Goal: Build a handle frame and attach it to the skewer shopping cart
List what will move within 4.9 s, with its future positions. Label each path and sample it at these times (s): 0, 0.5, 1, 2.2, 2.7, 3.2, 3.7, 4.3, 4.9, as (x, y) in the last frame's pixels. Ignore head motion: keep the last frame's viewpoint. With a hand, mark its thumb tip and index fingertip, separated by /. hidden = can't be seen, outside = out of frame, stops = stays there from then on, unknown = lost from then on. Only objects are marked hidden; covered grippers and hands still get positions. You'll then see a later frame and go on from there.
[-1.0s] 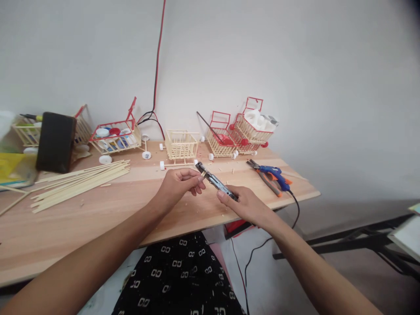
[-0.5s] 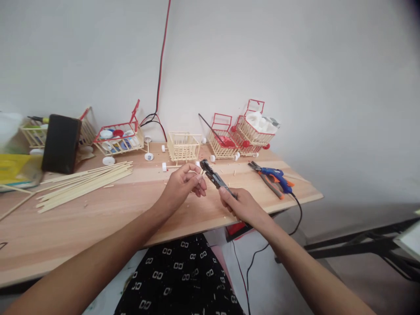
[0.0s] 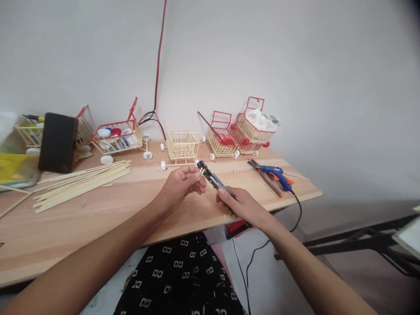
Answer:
black cutting shears: (215, 180) (215, 181) (216, 182) (225, 167) (223, 170) (216, 164) (212, 162) (237, 174) (243, 191)
short bamboo skewer piece: (201, 174) (202, 175) (202, 177) (207, 178) (208, 186) (203, 178) (202, 176) (225, 189) (225, 193)
left hand: (204, 174)/(201, 176) (204, 175)/(201, 177) (205, 176)/(201, 177) (209, 180)/(205, 180) (210, 183)/(204, 183) (205, 179)/(202, 184) (203, 176)/(204, 180) (225, 191)/(225, 195) (227, 192)/(225, 201)
right hand: (218, 190)/(220, 204) (217, 191)/(222, 204) (215, 191)/(223, 205) (213, 180)/(212, 181) (214, 184)/(216, 185) (206, 176)/(210, 183) (204, 174)/(208, 180) (230, 187)/(232, 198) (236, 203)/(236, 215)

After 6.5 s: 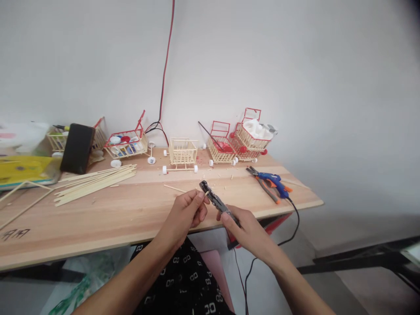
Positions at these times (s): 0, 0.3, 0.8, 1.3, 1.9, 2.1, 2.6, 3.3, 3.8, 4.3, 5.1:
black cutting shears: (219, 204) (219, 204) (219, 202) (218, 203) (219, 203) (219, 203) (218, 202) (218, 203) (218, 203) (219, 203) (228, 183)
left hand: (207, 191)/(208, 203) (208, 193)/(210, 204) (209, 193)/(211, 203) (207, 191)/(209, 203) (207, 192)/(210, 204) (208, 192)/(210, 203) (210, 193)/(210, 202) (209, 193)/(211, 203) (209, 193)/(210, 203) (209, 193)/(212, 203) (189, 189)/(194, 182)
right hand: (220, 213)/(224, 224) (219, 214)/(226, 225) (222, 211)/(230, 229) (221, 214)/(228, 228) (223, 213)/(230, 228) (224, 213)/(229, 229) (222, 212)/(227, 229) (221, 215)/(227, 227) (221, 214)/(228, 227) (222, 214)/(229, 227) (222, 188)/(236, 180)

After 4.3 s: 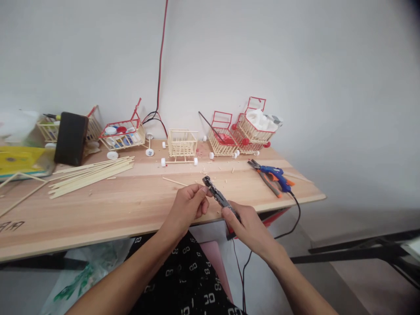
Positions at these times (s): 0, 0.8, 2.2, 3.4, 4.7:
black cutting shears: (219, 197) (228, 176) stops
short bamboo skewer piece: hidden hidden (165, 157) (166, 168) (165, 172)
left hand: (209, 186)/(212, 197) (188, 182)/(194, 175) (166, 157)/(166, 162) (168, 167)/(166, 170) (168, 169)/(167, 174)
right hand: (222, 208)/(229, 221) (222, 181)/(237, 173) (178, 180)/(178, 182) (169, 175)/(172, 178) (167, 177)/(170, 180)

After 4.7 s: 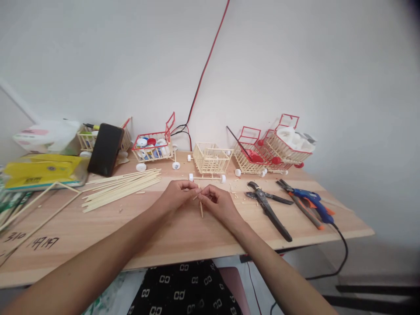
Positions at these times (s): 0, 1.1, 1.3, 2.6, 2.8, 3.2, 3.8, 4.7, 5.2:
short bamboo skewer piece: (198, 191) (203, 187) (203, 187) (206, 197) stops
longer bamboo skewer piece: (201, 203) (190, 201) (189, 202) (182, 199) (183, 200) (184, 200) (182, 202) hidden hidden
left hand: (203, 189)/(199, 193) (201, 189)/(201, 190) (200, 189)/(200, 189) (195, 187)/(195, 188) (197, 186)/(196, 188) (200, 187)/(197, 188) (198, 189)/(195, 191) (195, 191)/(194, 193) (194, 192)/(194, 196)
right hand: (199, 196)/(200, 199) (209, 189)/(205, 188) (208, 189)/(205, 189) (208, 197)/(206, 199) (214, 194)/(212, 195) (308, 190)/(304, 190) (313, 202)/(311, 205) (320, 205)/(320, 214) (319, 202)/(317, 212)

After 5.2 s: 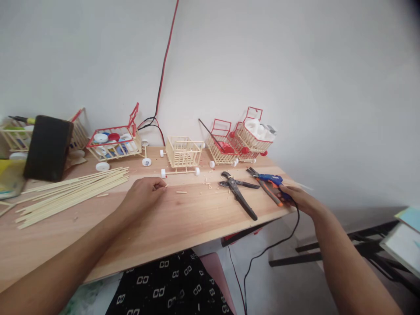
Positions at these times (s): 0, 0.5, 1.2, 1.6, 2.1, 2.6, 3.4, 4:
blue hot glue gun: (276, 181) (262, 181) (221, 183) (207, 179) (205, 183) (198, 185) (193, 184) (192, 185)
short bamboo skewer piece: (181, 192) (183, 192) (179, 185) (178, 183) stops
left hand: (165, 188)/(166, 193) (178, 193)/(181, 195) (180, 187)/(179, 187) (179, 185)/(176, 185) stops

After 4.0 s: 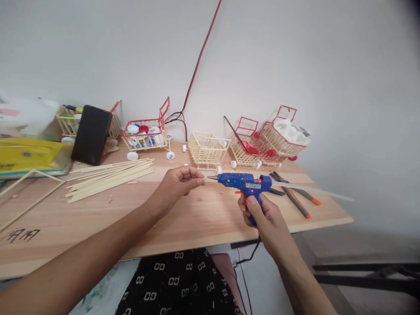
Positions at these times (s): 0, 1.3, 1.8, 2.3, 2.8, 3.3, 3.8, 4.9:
blue hot glue gun: (248, 185) (287, 169) (297, 182) (302, 189) stops
short bamboo skewer piece: (203, 178) (202, 175) (202, 176) (204, 176) (203, 174) (214, 169) (206, 170) (201, 167)
longer bamboo skewer piece: hidden hidden hidden hidden hidden (186, 184) (194, 180) (188, 182)
left hand: (206, 180)/(202, 181) (202, 176)/(199, 175) (203, 178)/(200, 178) (205, 179)/(200, 178) (203, 176)/(195, 177) (192, 179)/(190, 180) (189, 182)/(189, 185) (198, 172)/(195, 175)
right hand: (248, 197)/(244, 208) (284, 181)/(271, 182) unknown

